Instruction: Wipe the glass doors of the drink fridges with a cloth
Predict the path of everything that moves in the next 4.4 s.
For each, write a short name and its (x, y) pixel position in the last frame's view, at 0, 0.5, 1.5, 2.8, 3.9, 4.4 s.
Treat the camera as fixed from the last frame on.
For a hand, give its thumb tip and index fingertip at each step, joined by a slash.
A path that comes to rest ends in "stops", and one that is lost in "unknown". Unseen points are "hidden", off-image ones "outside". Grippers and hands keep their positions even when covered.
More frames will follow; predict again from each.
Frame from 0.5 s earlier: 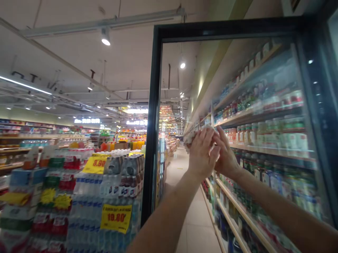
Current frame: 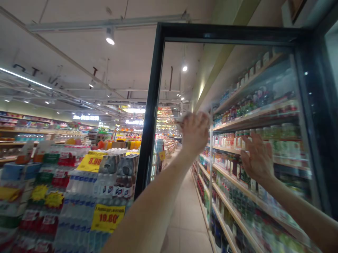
crumpled pale cloth: (191, 122) (214, 145) (174, 148) (192, 165) (199, 172) (181, 140)
dark-framed glass fridge door: (227, 176) (226, 180) (224, 180) (222, 180) (223, 180) (220, 176)
left hand: (207, 133)/(210, 124) (213, 145)/(222, 139) (182, 170)/(190, 159) (194, 171)/(205, 167) (195, 170)/(207, 165) (187, 150)/(194, 139)

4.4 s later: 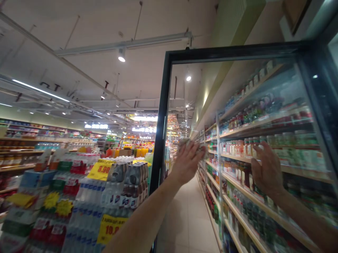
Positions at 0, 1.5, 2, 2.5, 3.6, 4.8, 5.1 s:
crumpled pale cloth: (191, 148) (228, 134) (234, 159) (210, 182) (306, 243) outside outside
dark-framed glass fridge door: (232, 186) (227, 187) (232, 194) (232, 197) (229, 198) (248, 198) (240, 197)
left hand: (197, 159)/(204, 148) (187, 169)/(185, 153) (187, 167)/(185, 151) (184, 188)/(185, 173) outside/(187, 223) outside/(184, 244) outside/(184, 242)
right hand: (248, 160)/(247, 146) (211, 150)/(208, 140) (238, 178)/(230, 163) (221, 202)/(209, 187) (284, 252)/(290, 233) outside unknown

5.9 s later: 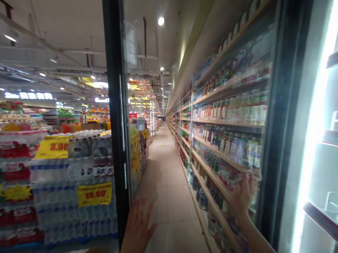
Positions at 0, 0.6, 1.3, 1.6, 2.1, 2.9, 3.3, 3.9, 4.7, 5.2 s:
crumpled pale cloth: (248, 179) (199, 182) (173, 185) (172, 146) (141, 157) (161, 92) (183, 99) (261, 82) (238, 121) (195, 158)
dark-framed glass fridge door: (201, 144) (200, 146) (201, 148) (202, 149) (204, 146) (194, 143) stops
left hand: (151, 218)/(154, 203) (147, 221)/(153, 205) (150, 220)/(153, 202) (140, 191)/(139, 173) (113, 198)/(124, 178) (134, 135)/(132, 116) (153, 125)/(147, 106) (155, 125)/(148, 105) (151, 132)/(147, 114) (151, 148)/(146, 129)
right hand: (231, 189)/(238, 177) (210, 186)/(201, 174) (183, 194)/(169, 188) (171, 175)/(162, 165) (136, 184)/(125, 176) (164, 110)/(156, 101) (194, 111)/(187, 100) (241, 87)/(237, 78) (223, 136)/(224, 122) (200, 168)/(194, 158)

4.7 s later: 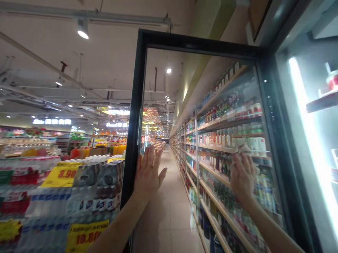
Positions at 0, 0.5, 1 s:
crumpled pale cloth: (243, 156) (206, 195) (240, 223)
left hand: (164, 166)/(162, 149) (163, 181)/(160, 163) (163, 202)/(161, 183)
right hand: (231, 170)/(230, 157) (213, 207)/(205, 194) (234, 243)/(237, 223)

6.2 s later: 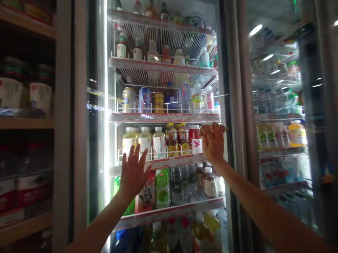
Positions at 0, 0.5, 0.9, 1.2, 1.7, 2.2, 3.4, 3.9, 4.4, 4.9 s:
crumpled pale cloth: (212, 129) (148, 160) (113, 194) (131, 166) (171, 197) (223, 155) (184, 181) (148, 175) (172, 180) (156, 190)
left hand: (150, 166)/(148, 150) (117, 228)/(129, 212) (89, 232)/(96, 214) (106, 218)/(110, 200) (143, 204)/(137, 187) (163, 201)/(162, 186) (194, 206)/(190, 185) (156, 181)/(157, 169) (177, 184)/(184, 174) (162, 200)/(168, 188)
right hand: (198, 151)/(192, 139) (148, 174)/(138, 163) (113, 207)/(102, 197) (133, 194)/(121, 182) (172, 205)/(158, 197) (219, 174)/(216, 161) (189, 205)/(180, 193) (210, 179)/(210, 167) (211, 182)/(212, 170) (212, 187)/(215, 174)

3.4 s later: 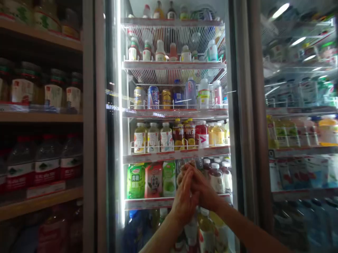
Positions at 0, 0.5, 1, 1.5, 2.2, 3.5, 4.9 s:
crumpled pale cloth: (186, 171) (154, 163) (175, 169) (161, 177) (129, 190) (195, 142) (161, 106)
left hand: (195, 193)/(191, 173) (161, 169)/(162, 158) (180, 174)/(187, 164) (166, 186)/(172, 176) (145, 194)/(144, 182) (206, 154)/(216, 145) (173, 112)/(170, 100)
right hand: (191, 193)/(182, 181) (214, 172)/(213, 160) (214, 175)/(215, 162) (216, 180)/(218, 167) (205, 193)/(207, 178) (232, 180)/(235, 165) (224, 133)/(229, 119)

